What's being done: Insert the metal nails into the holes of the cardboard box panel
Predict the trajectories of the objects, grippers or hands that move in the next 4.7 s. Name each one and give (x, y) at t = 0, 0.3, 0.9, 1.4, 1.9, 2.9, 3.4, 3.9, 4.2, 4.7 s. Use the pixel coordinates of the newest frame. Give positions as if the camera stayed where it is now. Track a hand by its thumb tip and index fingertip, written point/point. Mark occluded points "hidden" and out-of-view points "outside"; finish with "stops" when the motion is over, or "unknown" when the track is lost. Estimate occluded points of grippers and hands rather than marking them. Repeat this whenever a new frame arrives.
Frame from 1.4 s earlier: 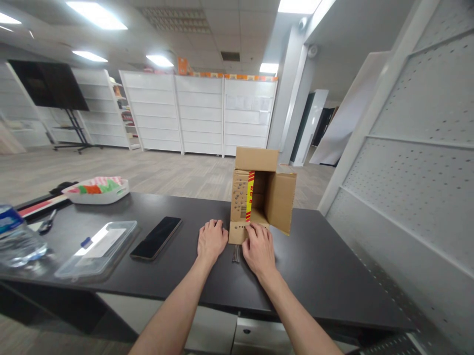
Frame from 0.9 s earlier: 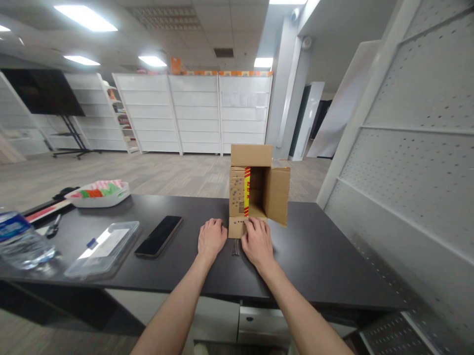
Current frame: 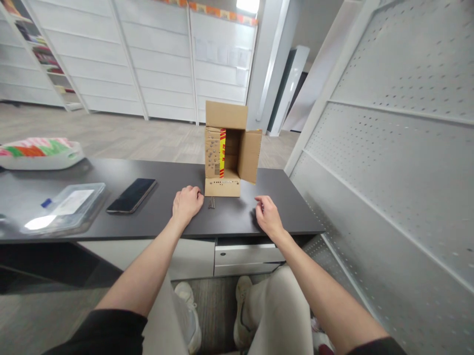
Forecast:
left hand: (200, 194)/(200, 195) (199, 197)/(201, 199) (199, 196)/(198, 204) (198, 195)/(196, 203) (195, 195)/(194, 203) (202, 199)/(198, 210) (202, 183)/(199, 194) (205, 185)/(200, 195) (205, 166)/(200, 177) (198, 164)/(193, 176)
right hand: (261, 205)/(254, 200) (257, 208)/(251, 205) (254, 208)/(249, 209) (250, 209)/(247, 211) (246, 207)/(243, 208) (223, 188)/(218, 184) (222, 188)/(220, 185) (224, 188)/(220, 186) (220, 179)/(216, 179) (224, 179)/(221, 180)

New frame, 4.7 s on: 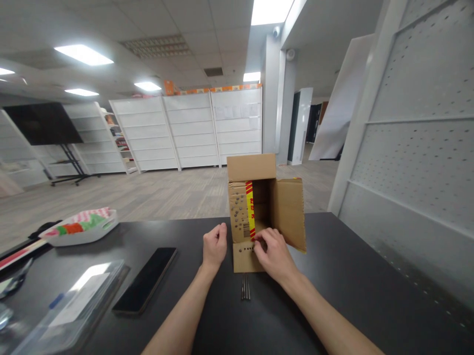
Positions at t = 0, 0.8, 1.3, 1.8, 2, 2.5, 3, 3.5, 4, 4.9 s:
left hand: (224, 224)/(219, 240) (222, 225)/(221, 240) (222, 224)/(221, 239) (227, 225)/(225, 241) (228, 226)/(227, 241) (229, 227)/(227, 243) (230, 228)/(230, 243) (231, 228)/(229, 243) (231, 228)/(229, 243) (228, 227)/(225, 242)
right hand: (259, 240)/(255, 242) (257, 247)/(256, 249) (256, 245)/(255, 248) (260, 252)/(256, 248) (259, 250)/(255, 249) (259, 249)/(255, 249) (255, 247)/(254, 247) (249, 248)/(249, 249) stops

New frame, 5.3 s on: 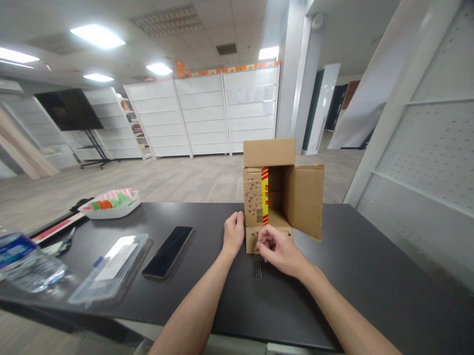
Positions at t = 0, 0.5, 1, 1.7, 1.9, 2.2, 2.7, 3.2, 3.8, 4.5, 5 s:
thin metal nail: (257, 248) (260, 268) (261, 269) (266, 273) (263, 271) stops
thin metal nail: hidden hidden hidden hidden hidden hidden (266, 232) (268, 232) (268, 233) (269, 234) (263, 251)
right hand: (258, 247)/(260, 244) (264, 265)/(262, 267) (266, 270)/(263, 269) (267, 264)/(267, 266) (267, 263)/(266, 266) (267, 261)/(265, 264) (269, 236)/(267, 234) (271, 236)/(270, 234) (270, 235)/(271, 234) (274, 238)/(275, 237) (269, 258)/(267, 255)

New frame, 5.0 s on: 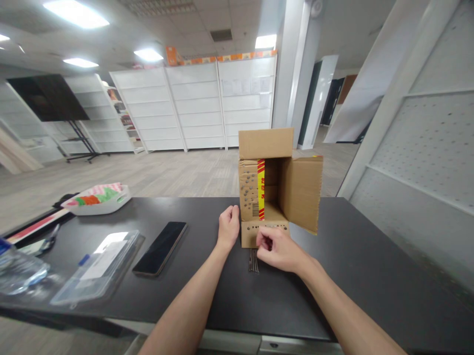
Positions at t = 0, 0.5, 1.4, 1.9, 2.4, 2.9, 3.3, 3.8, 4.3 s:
thin metal nail: (258, 245) (255, 259) (260, 265) stops
right hand: (264, 252)/(262, 249) (263, 269)/(262, 265) (266, 269)/(266, 271) (266, 264)/(262, 263) (265, 257)/(262, 258) (269, 230)/(267, 226) stops

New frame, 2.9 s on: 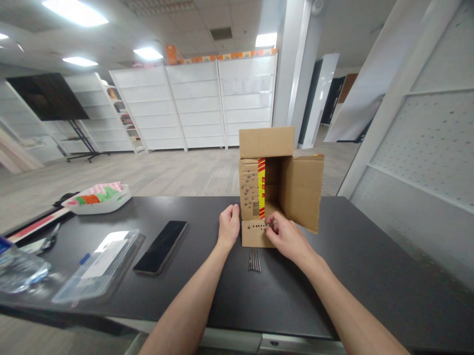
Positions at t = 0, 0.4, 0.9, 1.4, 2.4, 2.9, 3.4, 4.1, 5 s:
thin metal nail: (267, 226) (267, 226) (266, 226) (267, 226) (260, 235) (260, 252) (264, 267) (261, 263) (260, 261)
right hand: (269, 229)/(267, 225) (270, 229)/(268, 226) (269, 226)/(268, 227) (269, 226)/(270, 226) (263, 246)/(264, 242) (265, 256)/(266, 252) (268, 262)/(265, 259) (261, 256)/(259, 256) (272, 227)/(271, 227)

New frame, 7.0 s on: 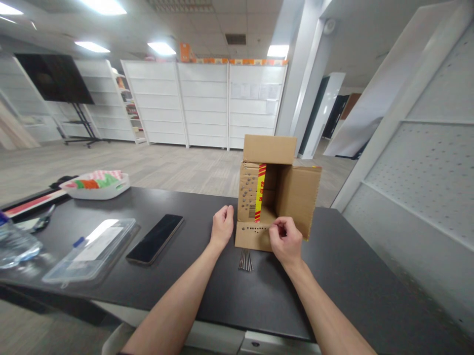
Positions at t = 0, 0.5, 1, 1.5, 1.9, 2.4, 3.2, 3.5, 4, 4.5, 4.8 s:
thin metal nail: (272, 226) (262, 235) (258, 257) (256, 265) (252, 266) hidden hidden hidden hidden hidden hidden
left hand: (232, 206)/(227, 220) (230, 223)/(224, 239) (241, 255)/(239, 261) (236, 257)/(238, 257) (237, 256)/(240, 258) (235, 258)/(237, 260) (236, 257)/(237, 261) (236, 258)/(239, 263) (237, 259)/(240, 261) (244, 260)/(242, 260) (247, 263)/(242, 258)
right hand: (274, 226)/(273, 227) (265, 237)/(263, 239) (264, 264)/(260, 266) (261, 272)/(252, 270) (259, 273)/(250, 272) (259, 271)/(252, 270) (258, 269)/(252, 268) (257, 269)/(252, 270) (270, 244)/(267, 236) (270, 241)/(268, 229) (269, 237)/(266, 227)

